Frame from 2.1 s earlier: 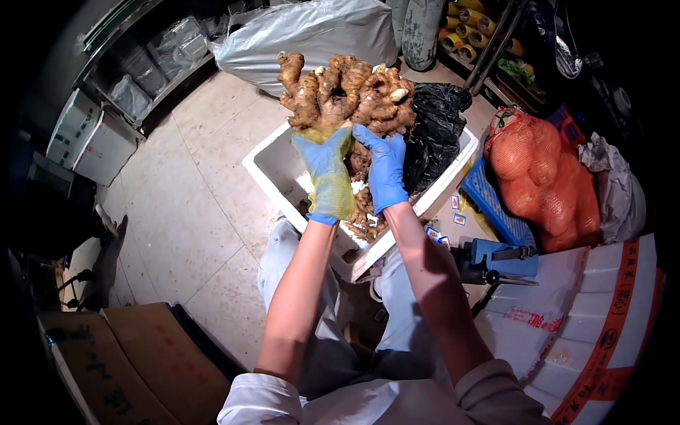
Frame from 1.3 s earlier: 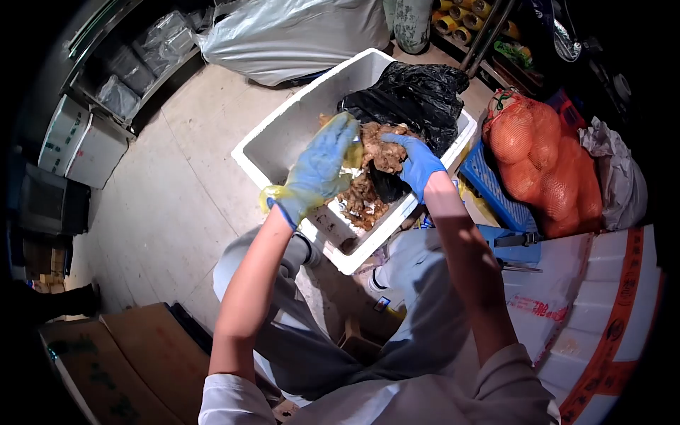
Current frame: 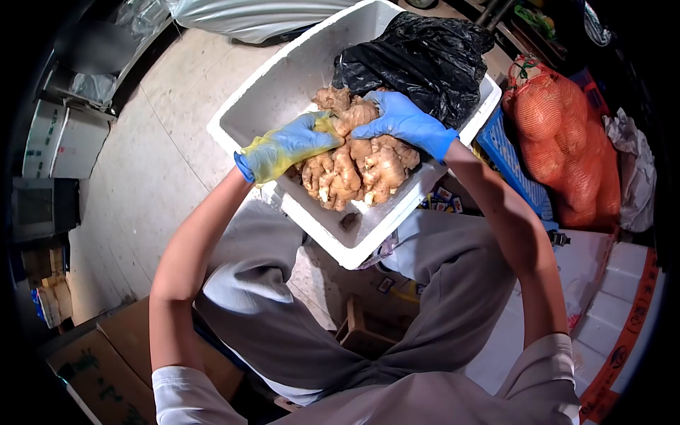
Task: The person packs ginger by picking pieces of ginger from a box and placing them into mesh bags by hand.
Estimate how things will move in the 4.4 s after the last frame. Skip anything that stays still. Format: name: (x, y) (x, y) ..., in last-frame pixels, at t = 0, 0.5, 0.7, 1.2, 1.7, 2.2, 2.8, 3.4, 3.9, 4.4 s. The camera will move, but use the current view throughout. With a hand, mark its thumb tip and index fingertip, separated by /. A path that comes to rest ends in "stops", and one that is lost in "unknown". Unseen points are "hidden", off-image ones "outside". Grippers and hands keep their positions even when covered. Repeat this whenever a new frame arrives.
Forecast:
large branched ginger root: (335, 165) (337, 165) (339, 165) (339, 157) (291, 142) (282, 142) (285, 119) (281, 178) (318, 135) (359, 133)
yellow mesh bag with label: (285, 149) (290, 155) (298, 156) (306, 143) (250, 128) (239, 124) (218, 137) (217, 160) (246, 143) (296, 143)
smaller ginger chunk: (382, 165) (383, 166) (380, 162) (373, 160) (369, 135) hidden hidden hidden hidden hidden
left hand: (343, 140)/(343, 124) (349, 153)/(340, 139) (354, 137)/(344, 116) (355, 133)/(333, 127) (282, 99)/(283, 98) (269, 109)/(271, 82) (251, 58)/(262, 66) (262, 102)/(272, 102) (278, 85)/(281, 88) (345, 117)/(355, 87)
right hand: (355, 136)/(352, 108) (357, 138)/(353, 125) (358, 143)/(357, 122) (354, 139)/(372, 125) (358, 115)/(375, 107) (324, 153)/(332, 153) (302, 124)/(317, 127) (362, 97)/(361, 107) (339, 116)/(339, 107) (367, 99)/(373, 103)

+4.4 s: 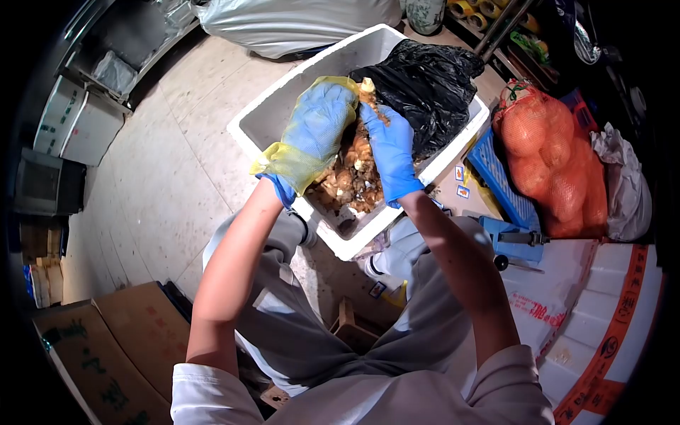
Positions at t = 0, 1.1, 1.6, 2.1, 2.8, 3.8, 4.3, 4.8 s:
large branched ginger root: (358, 133) (361, 75) (313, 107) (397, 79) (344, 89) (360, 100) (391, 277) (389, 267)
yellow mesh bag with label: (310, 136) (295, 129) (280, 151) (282, 137) (305, 142) (275, 157) (322, 226) (316, 204)
left hand: (348, 120)/(357, 97) (303, 82)/(328, 74) (283, 91)/(306, 83) (313, 91)/(306, 82) (304, 84)/(327, 84) (308, 100)/(330, 90) (364, 263)/(395, 232) (354, 249)/(384, 215)
right hand: (365, 107)/(370, 112) (363, 98)/(384, 63) (304, 145)/(307, 78) (416, 67)/(423, 52) (346, 91)/(358, 53) (412, 96)/(401, 85) (311, 183)/(290, 183) (336, 145)/(331, 144)

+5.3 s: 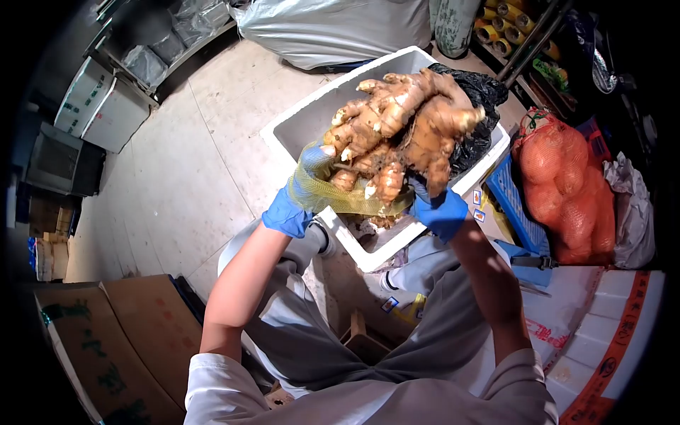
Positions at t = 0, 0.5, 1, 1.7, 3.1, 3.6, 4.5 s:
large branched ginger root: (398, 127) (363, 96) (372, 158) (410, 277) (401, 218) (407, 194) (412, 105)
yellow mesh bag with label: (335, 191) (336, 169) (292, 159) (372, 220) (385, 192) (405, 180) (384, 115)
left hand: (328, 146)/(360, 121) (312, 127)/(325, 86) (318, 163)/(338, 125) (386, 259)/(409, 242) (369, 208)/(379, 181) (383, 184)/(384, 175) (362, 111)/(366, 105)
right hand: (414, 164)/(398, 156) (404, 163)/(389, 156) (470, 130)/(474, 134) (389, 188)/(388, 184) (425, 189)/(422, 180) (450, 150)/(449, 138) (425, 154)/(412, 141)

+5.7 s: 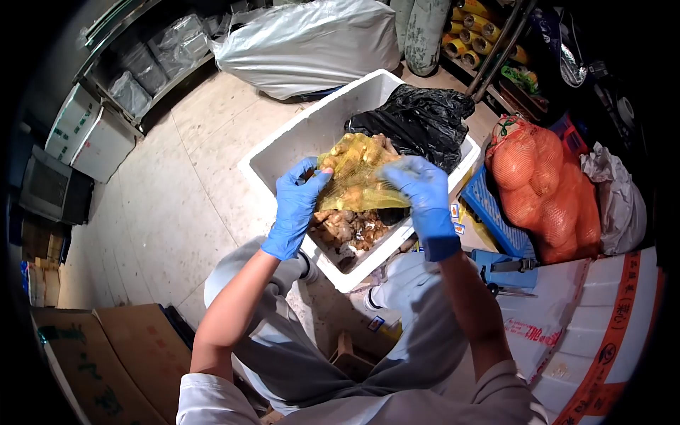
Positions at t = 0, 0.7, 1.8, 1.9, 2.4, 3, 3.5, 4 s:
large branched ginger root: (359, 170) (366, 195) (378, 180) (365, 177) (372, 179) (369, 203) (352, 199) (324, 192)
yellow mesh bag with label: (359, 177) (366, 193) (381, 183) (364, 181) (360, 183) (363, 217) (346, 208) (317, 195)
left hand: (329, 171)/(328, 164) (345, 212)/(338, 200) (328, 184)/(323, 182) (303, 169)/(313, 167) (342, 169)/(333, 139) (346, 234)/(345, 216) (334, 180)/(332, 177) (265, 150)/(277, 140)
right hand: (385, 173)/(386, 166) (391, 174)/(383, 173) (470, 142)/(458, 143) (461, 144)/(436, 130) (393, 168)/(389, 153) (373, 181)/(385, 174) (359, 188)/(371, 170) (360, 189)/(362, 177)

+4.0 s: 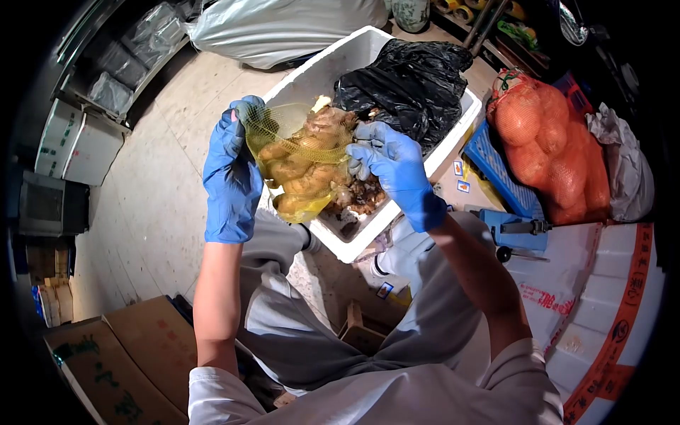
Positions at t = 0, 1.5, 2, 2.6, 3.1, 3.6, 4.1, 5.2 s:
large branched ginger root: (308, 157) (309, 171) (349, 155) (345, 147) (349, 201) (358, 214) (298, 91) outside
yellow mesh bag with label: (301, 161) (304, 174) (347, 160) (345, 141) (349, 198) (358, 214) (282, 62) outside
left hand: (233, 119)/(247, 105) (254, 125)/(255, 124) (293, 152)/(292, 136) (294, 220)/(300, 211) (291, 249)/(321, 245) (277, 224)/(275, 197) unknown
right hand: (351, 150)/(353, 136) (358, 145)/(355, 144) (404, 131)/(391, 120) (437, 113)/(418, 99) (437, 172)/(425, 168) (476, 105)/(451, 71) (401, 3)/outside unknown

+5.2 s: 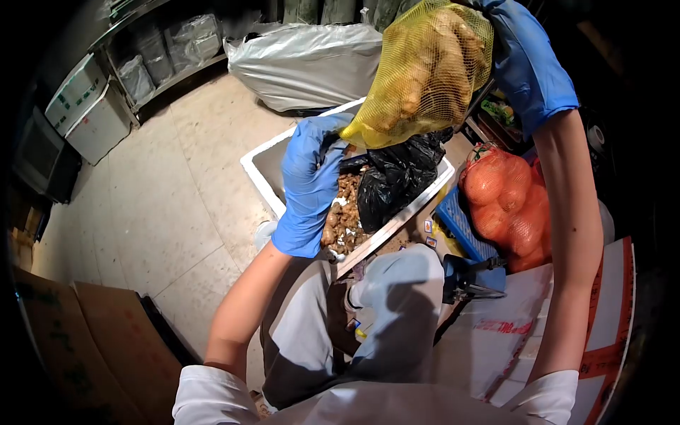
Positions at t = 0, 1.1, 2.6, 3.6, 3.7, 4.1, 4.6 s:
large branched ginger root: (433, 72) (404, 106) (400, 209) (395, 236) (392, 235) (369, 249) (385, 292)
yellow mesh bag with label: (425, 76) (404, 112) (398, 213) (383, 232) (384, 235) (367, 252) (379, 297)
left hand: (347, 144)/(342, 125) (425, 158)/(387, 80) (374, 244)/(360, 228) (358, 242)/(353, 243) (371, 271)/(362, 272) (380, 302)/(374, 299) (347, 246)/(348, 258)
right hand: outside (427, 35)/(417, 45) (441, 222)/(417, 204) (417, 263)/(415, 261) (417, 266)/(412, 265) (413, 267)/(403, 274) (438, 253)/(411, 247)

